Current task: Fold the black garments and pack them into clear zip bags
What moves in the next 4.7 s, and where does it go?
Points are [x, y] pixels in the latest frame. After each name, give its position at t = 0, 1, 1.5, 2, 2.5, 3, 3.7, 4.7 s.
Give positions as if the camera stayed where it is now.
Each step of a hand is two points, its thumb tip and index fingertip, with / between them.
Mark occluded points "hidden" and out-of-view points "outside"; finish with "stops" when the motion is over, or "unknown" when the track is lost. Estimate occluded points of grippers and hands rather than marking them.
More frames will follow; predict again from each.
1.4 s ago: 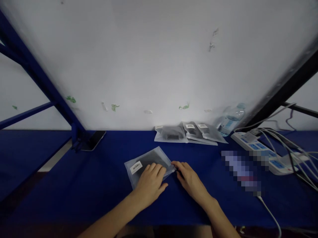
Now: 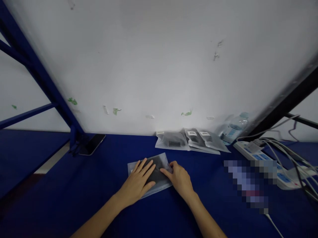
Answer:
clear zip bag with white label: [151, 175] [172, 139] stops
black garment: [153, 174] [172, 138] stops
left hand: [154, 182]/[157, 165] [140, 166]/[141, 153] [141, 168]/[143, 158] stops
right hand: [162, 168]/[169, 166] [177, 135]/[178, 129] [167, 142]/[166, 134] [169, 146]/[170, 137] [184, 177]/[182, 166] stops

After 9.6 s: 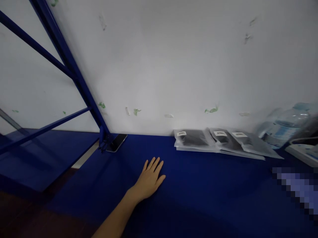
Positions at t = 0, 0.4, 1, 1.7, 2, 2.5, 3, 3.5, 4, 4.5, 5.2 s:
clear zip bag with white label: [194, 139] [194, 139] [194, 139] [194, 139] [194, 139] [194, 139] [194, 139] [190, 138] [180, 151] [176, 156] [174, 163]
black garment: [194, 138] [194, 138] [194, 138] [194, 138] [194, 138] [194, 138] [194, 138] [191, 138] [179, 151] [176, 155] [173, 163]

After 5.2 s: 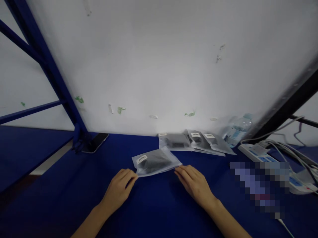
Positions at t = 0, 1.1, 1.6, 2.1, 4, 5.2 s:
clear zip bag with white label: [157, 162] [155, 167] [119, 148] [111, 148] stops
black garment: [156, 162] [159, 180] [169, 206] [159, 198] [166, 205] [159, 197]
left hand: [136, 176]/[138, 179] [135, 177]/[145, 164] [112, 162]/[112, 152] [143, 186]/[143, 182] outside [140, 176]/[141, 161]
right hand: [177, 173]/[173, 169] [166, 184]/[157, 180] [176, 224]/[169, 205] [176, 196]/[173, 187] [225, 227]/[215, 216] [194, 186]/[191, 183]

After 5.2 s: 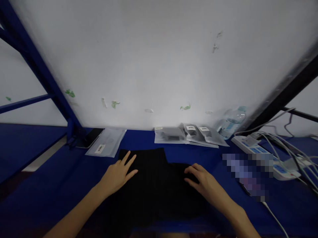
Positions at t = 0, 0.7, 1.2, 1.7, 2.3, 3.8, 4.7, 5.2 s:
clear zip bag with white label: [170, 136] [170, 136] [168, 135] [157, 137] [153, 159] [152, 168] [152, 174] [149, 161]
black garment: [171, 135] [171, 135] [169, 134] [158, 137] [156, 159] [153, 169] [151, 177] [150, 184]
left hand: [136, 169]/[136, 155] [131, 181]/[133, 162] unknown
right hand: [188, 177]/[185, 174] [181, 164]/[179, 159] [175, 140]/[174, 142] [170, 136]/[170, 135] [176, 158]/[174, 158] [179, 169]/[177, 168] [160, 179]/[154, 177] [167, 190]/[154, 179]

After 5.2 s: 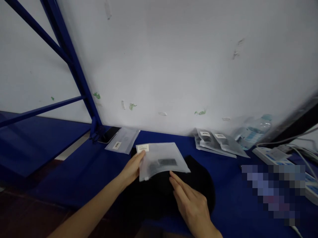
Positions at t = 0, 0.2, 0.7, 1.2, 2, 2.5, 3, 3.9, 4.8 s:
clear zip bag with white label: [162, 160] [134, 137] [127, 141] stops
black garment: [165, 179] [165, 188] [163, 184] [172, 183] [166, 181] [168, 190] [168, 192] [167, 185] [171, 183]
left hand: [146, 150]/[148, 151] [124, 135]/[128, 134] [144, 167]/[147, 162] [157, 180]/[155, 176] [136, 158]/[138, 154] [123, 202]/[131, 203] [123, 203]/[136, 195] [168, 157]/[171, 149] unknown
right hand: [179, 189]/[167, 177] [174, 199]/[163, 191] [158, 190]/[154, 181] [196, 181]/[201, 165] [200, 163]/[201, 155] [211, 188]/[209, 185] [218, 199]/[212, 194] [193, 166]/[192, 157] [224, 154]/[224, 150]

